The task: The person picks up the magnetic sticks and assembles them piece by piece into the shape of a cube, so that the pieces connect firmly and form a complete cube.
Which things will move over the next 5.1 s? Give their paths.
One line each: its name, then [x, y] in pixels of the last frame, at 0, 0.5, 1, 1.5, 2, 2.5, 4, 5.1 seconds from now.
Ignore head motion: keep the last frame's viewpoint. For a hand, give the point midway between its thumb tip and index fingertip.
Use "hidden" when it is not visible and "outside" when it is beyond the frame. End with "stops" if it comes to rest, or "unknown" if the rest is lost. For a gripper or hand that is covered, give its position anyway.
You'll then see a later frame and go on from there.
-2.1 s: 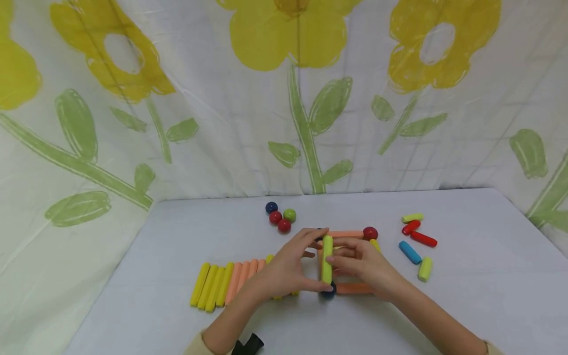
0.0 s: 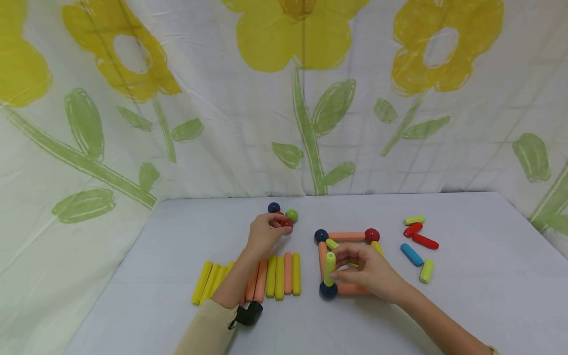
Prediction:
red magnetic ball: [287, 226] [288, 226] [303, 223] [320, 238] [329, 247] [329, 248] [334, 250] [334, 250]
left hand: [285, 225] [287, 226] [300, 221] [318, 237] [327, 246] [327, 247] [276, 216] [268, 214]

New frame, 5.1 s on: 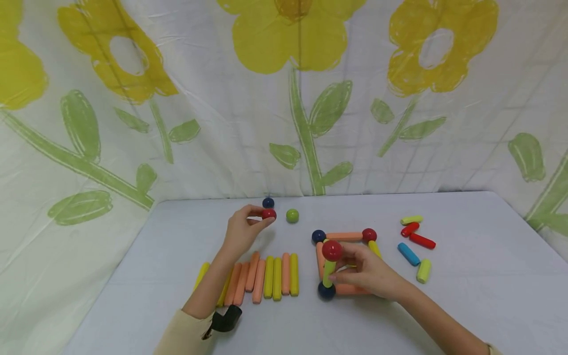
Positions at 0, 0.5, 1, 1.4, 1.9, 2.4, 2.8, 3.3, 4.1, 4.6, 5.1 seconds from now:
red magnetic ball: [269, 215] [277, 226] [292, 240] [293, 243] [294, 245] [293, 245] [296, 244] [297, 235] [294, 225] [299, 215] [304, 216]
yellow magnetic stick: [294, 274] [294, 274] [294, 274] [294, 274] [294, 274] [294, 273] [295, 273] [297, 267] [297, 257] [300, 246] [302, 245]
left hand: [266, 215] [274, 226] [290, 238] [291, 243] [292, 244] [291, 244] [293, 243] [294, 233] [290, 225] [295, 216] [301, 217]
right hand: [323, 264] [324, 264] [323, 265] [322, 264] [322, 265] [322, 265] [322, 264] [322, 265] [324, 262] [332, 235] [327, 230]

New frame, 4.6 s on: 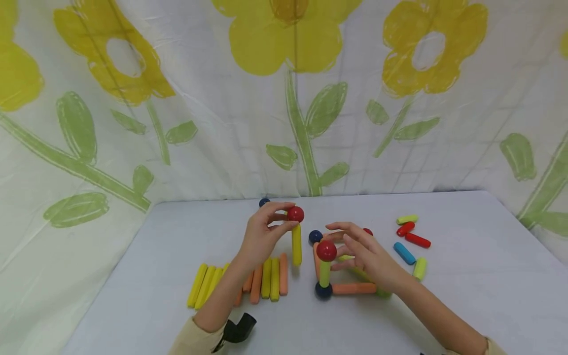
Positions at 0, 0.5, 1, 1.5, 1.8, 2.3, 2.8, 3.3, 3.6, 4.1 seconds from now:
red magnetic ball: [296, 215] [301, 216] [307, 217] [315, 222] [317, 224] [321, 223] [345, 213] [369, 217] [379, 222] [387, 229]
yellow magnetic stick: [296, 245] [299, 244] [302, 244] [309, 248] [311, 249] [317, 250] [339, 240] [359, 246] [371, 252] [382, 258]
left hand: [292, 216] [298, 217] [304, 219] [311, 223] [314, 224] [315, 225] [316, 239] [325, 258] stops
right hand: [328, 234] [324, 230] [318, 224] [320, 223] [320, 225] [322, 224] [346, 214] [369, 216] [380, 220] [388, 227]

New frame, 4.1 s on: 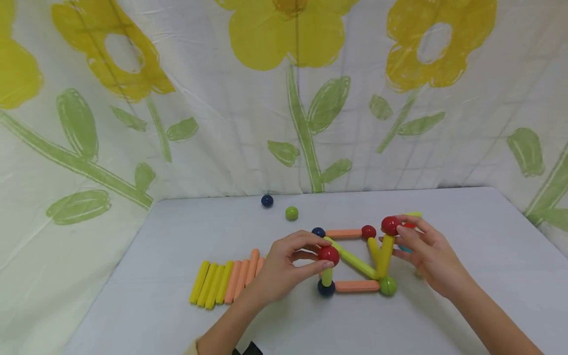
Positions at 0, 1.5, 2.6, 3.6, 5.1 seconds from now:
red magnetic ball: [390, 227] [400, 244] stops
yellow magnetic stick: [385, 256] [393, 268] stops
peach magnetic stick: hidden hidden [286, 271] [286, 249] [326, 230]
left hand: [328, 256] [320, 252] [290, 269] [290, 254] [325, 234]
right hand: [392, 225] [403, 243] stops

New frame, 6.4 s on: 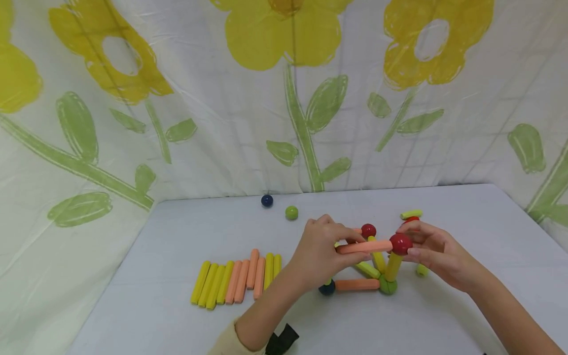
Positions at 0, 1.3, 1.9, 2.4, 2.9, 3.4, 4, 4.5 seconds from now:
yellow magnetic stick: [277, 266] [277, 266] [277, 266] [277, 266] [277, 266] [277, 266] [280, 271] [273, 233]
short blue magnetic stick: hidden hidden [413, 254] [413, 254] [413, 249] [413, 249] [414, 248] [414, 234]
left hand: [365, 252] [356, 250] [338, 254] [336, 253] [321, 247] [283, 254] [285, 267] [278, 233]
right hand: [400, 242] [400, 243] [412, 231] [409, 246] [407, 252] [405, 252] [406, 251] [414, 240]

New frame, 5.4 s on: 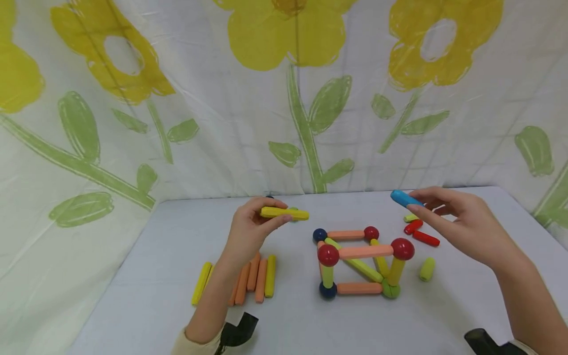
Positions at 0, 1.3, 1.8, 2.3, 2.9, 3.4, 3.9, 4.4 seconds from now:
yellow magnetic stick: [285, 214] [324, 232] [325, 234] [331, 239] [354, 276] [364, 289] [362, 288] [379, 282]
short blue magnetic stick: [406, 200] [372, 233] [373, 237] [381, 247] [394, 248] [382, 254] [378, 255] [381, 262]
left hand: [285, 214] [317, 236] [317, 236] [319, 238] [344, 282] [359, 296] [354, 293] [317, 253]
right hand: [408, 206] [368, 238] [368, 243] [377, 253] [397, 239] [381, 249] [372, 262] [376, 268]

